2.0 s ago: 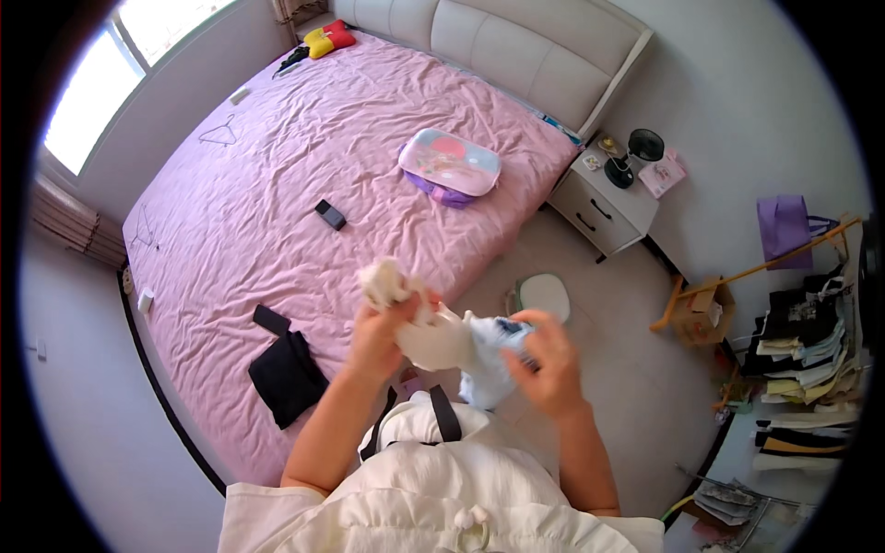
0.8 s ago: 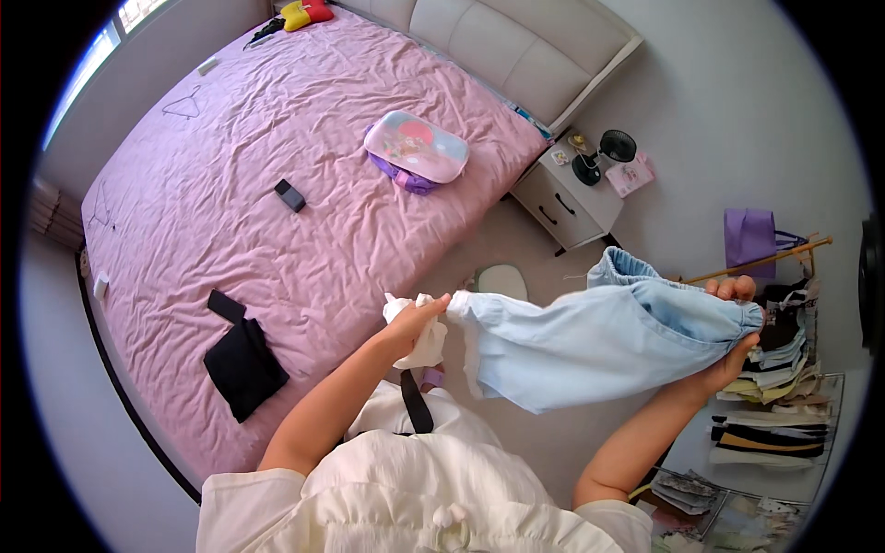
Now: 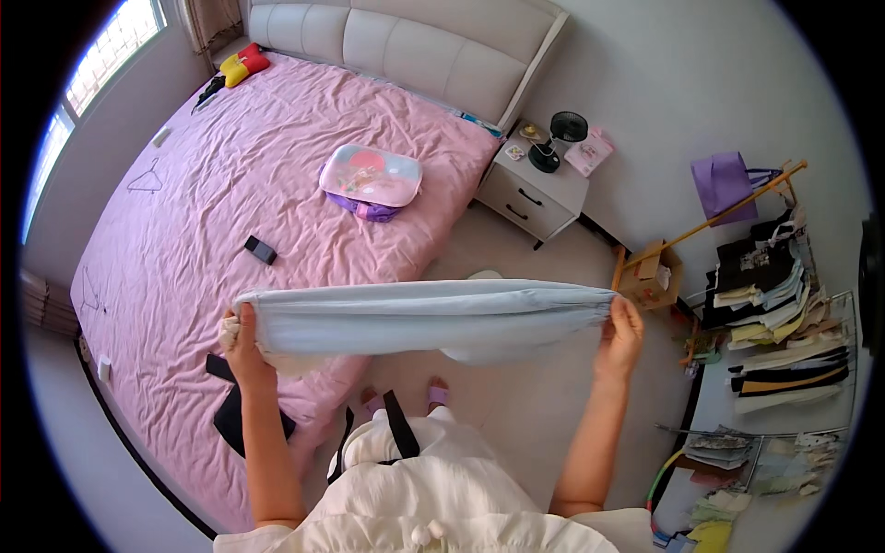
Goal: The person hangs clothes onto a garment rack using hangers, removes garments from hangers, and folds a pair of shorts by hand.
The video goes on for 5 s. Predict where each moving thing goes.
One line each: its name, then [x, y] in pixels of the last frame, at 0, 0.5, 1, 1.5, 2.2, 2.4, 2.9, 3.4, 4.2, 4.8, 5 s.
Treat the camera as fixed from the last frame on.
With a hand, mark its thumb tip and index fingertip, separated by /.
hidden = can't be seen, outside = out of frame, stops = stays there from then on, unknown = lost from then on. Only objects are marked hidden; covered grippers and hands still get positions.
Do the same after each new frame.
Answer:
light blue pants: [431, 318] [382, 352] [383, 348] [385, 346] [446, 354] [463, 330] [479, 359] [504, 354] [569, 369] [593, 385] [604, 368]
small white garment: [283, 362] [265, 383] [263, 395] [262, 390] [286, 396] [382, 348] [388, 351] [420, 317] [501, 366] [537, 363] [536, 396]
left hand: [247, 304]/[249, 306] [225, 327]/[230, 322] [208, 334]/[207, 339] [193, 336]/[193, 340] [347, 377]/[348, 365] [413, 377]/[419, 362] [446, 366]/[438, 355] [448, 361]/[455, 348] [505, 343]/[508, 342] [535, 387]/[539, 374] [552, 366]/[555, 356]
right hand: [622, 300]/[612, 296] [523, 335]/[509, 339] [532, 329]/[525, 323] [534, 329]/[532, 325] [463, 355]/[472, 352] [459, 366]/[471, 357] [504, 351]/[508, 351] [534, 339]/[534, 334] [606, 351]/[608, 357] [639, 343]/[637, 344] [646, 345]/[644, 351]

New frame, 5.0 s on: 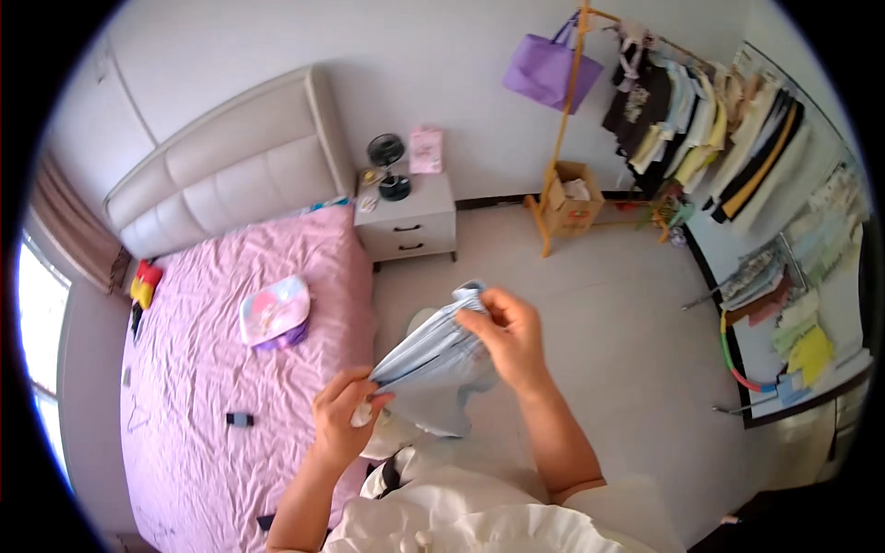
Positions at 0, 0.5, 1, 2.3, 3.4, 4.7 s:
light blue pants: [434, 368] [367, 406] [347, 425] [381, 435] [330, 400] [325, 404]
small white garment: [384, 431] [315, 443] [305, 462] [355, 465] [255, 441] [275, 475]
left hand: [388, 396]/[373, 390] [325, 414]/[312, 402] [308, 418]/[299, 418] [369, 433]/[367, 417] [215, 402]/[223, 405] [234, 445]/[235, 425]
right hand: [463, 315]/[474, 319] [407, 365]/[427, 365] [379, 378]/[395, 384] [449, 420]/[499, 374] [532, 335]/[536, 336] [464, 303]/[466, 295]

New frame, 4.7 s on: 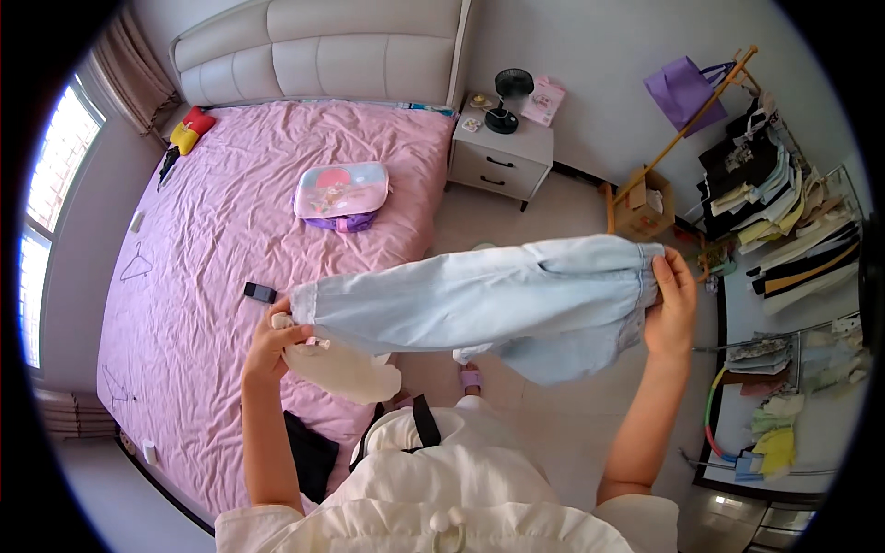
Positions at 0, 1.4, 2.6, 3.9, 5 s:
light blue pants: [491, 301] [468, 303] [586, 299] [483, 279] [455, 352]
small white garment: [343, 371] [313, 352] [404, 389] [335, 328] [417, 387]
left hand: [304, 323]/[307, 297] [269, 267]/[274, 264] [434, 370]/[444, 361] [279, 243]/[289, 251] [433, 333]/[428, 330]
right hand: [665, 257]/[659, 251] [650, 257]/[641, 281] [732, 247]/[697, 234] [675, 252]/[657, 265] [470, 351]/[470, 332]

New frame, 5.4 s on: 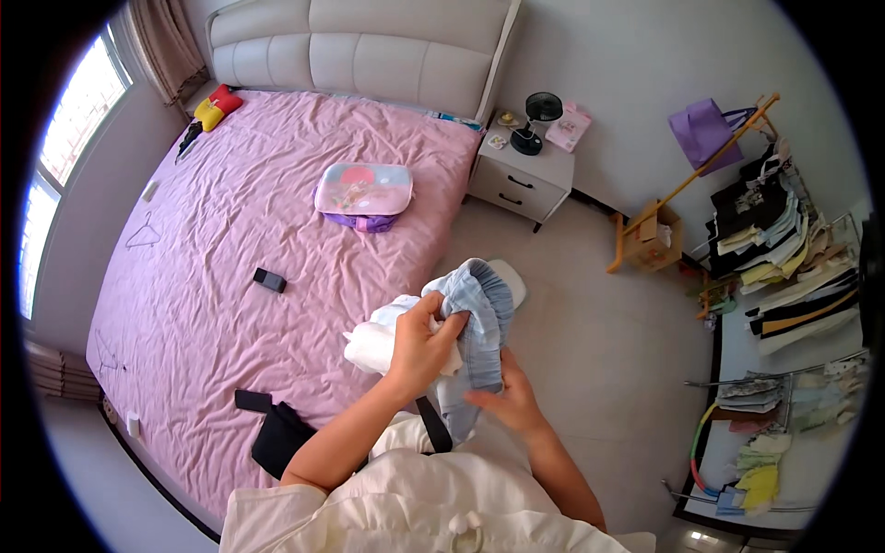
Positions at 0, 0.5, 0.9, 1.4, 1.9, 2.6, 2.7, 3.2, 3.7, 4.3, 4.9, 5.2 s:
light blue pants: [477, 332] [579, 336] [622, 327] [601, 354] [610, 358] [509, 337] [506, 322] [496, 330] [503, 335] [512, 320] [484, 325] [481, 327]
small white garment: [376, 348] [409, 382] [374, 390] [437, 392] [422, 368] [355, 339] [347, 340] [368, 367] [355, 364] [381, 382] [331, 364] [341, 363]
left hand: [463, 315]/[454, 321] [408, 331]/[399, 332] [435, 352]/[438, 363] [459, 361]/[464, 346] [461, 367]/[481, 361] [346, 277]/[349, 289] [333, 273]/[337, 284] [324, 281]/[328, 296] [342, 288]/[354, 296] [373, 327]/[378, 323] [306, 291]/[314, 293] [284, 281]/[298, 292]
right hand: [467, 391]/[472, 365] [661, 265]/[631, 285] [753, 286]/[732, 258] [754, 331]/[760, 301] [746, 336]/[752, 304] [710, 315]/[689, 315] [708, 310]/[686, 316] [687, 309]/[669, 321] [692, 296]/[668, 299] [651, 300]/[648, 288] [652, 296]/[641, 300] [660, 295]/[650, 298]

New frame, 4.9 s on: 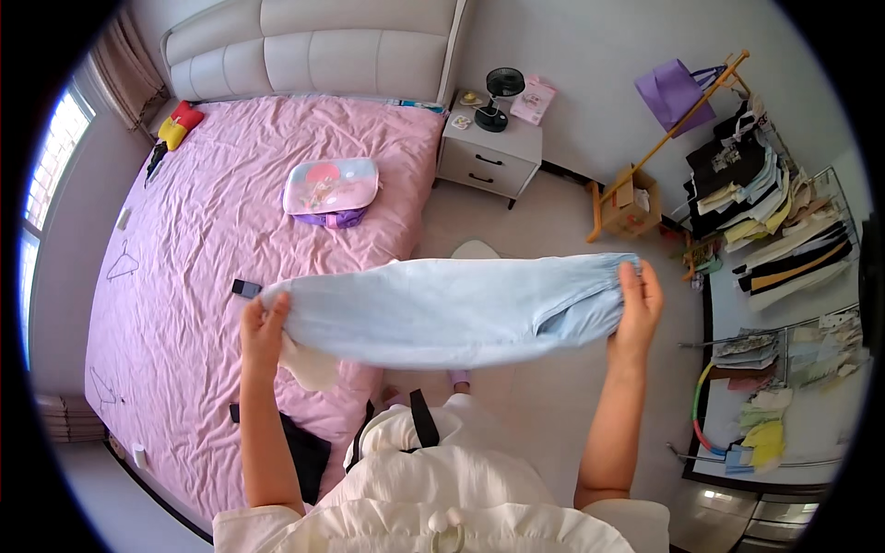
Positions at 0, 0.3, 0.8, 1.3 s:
light blue pants: [456, 310] [453, 312] [449, 307] [464, 289]
left hand: [276, 295]/[285, 296] [254, 288]/[269, 297] [249, 283]/[261, 295] [260, 275]/[274, 283]
right hand: [633, 263]/[622, 268] [642, 261]/[631, 265] [625, 264]/[615, 268] [648, 246]/[634, 241]

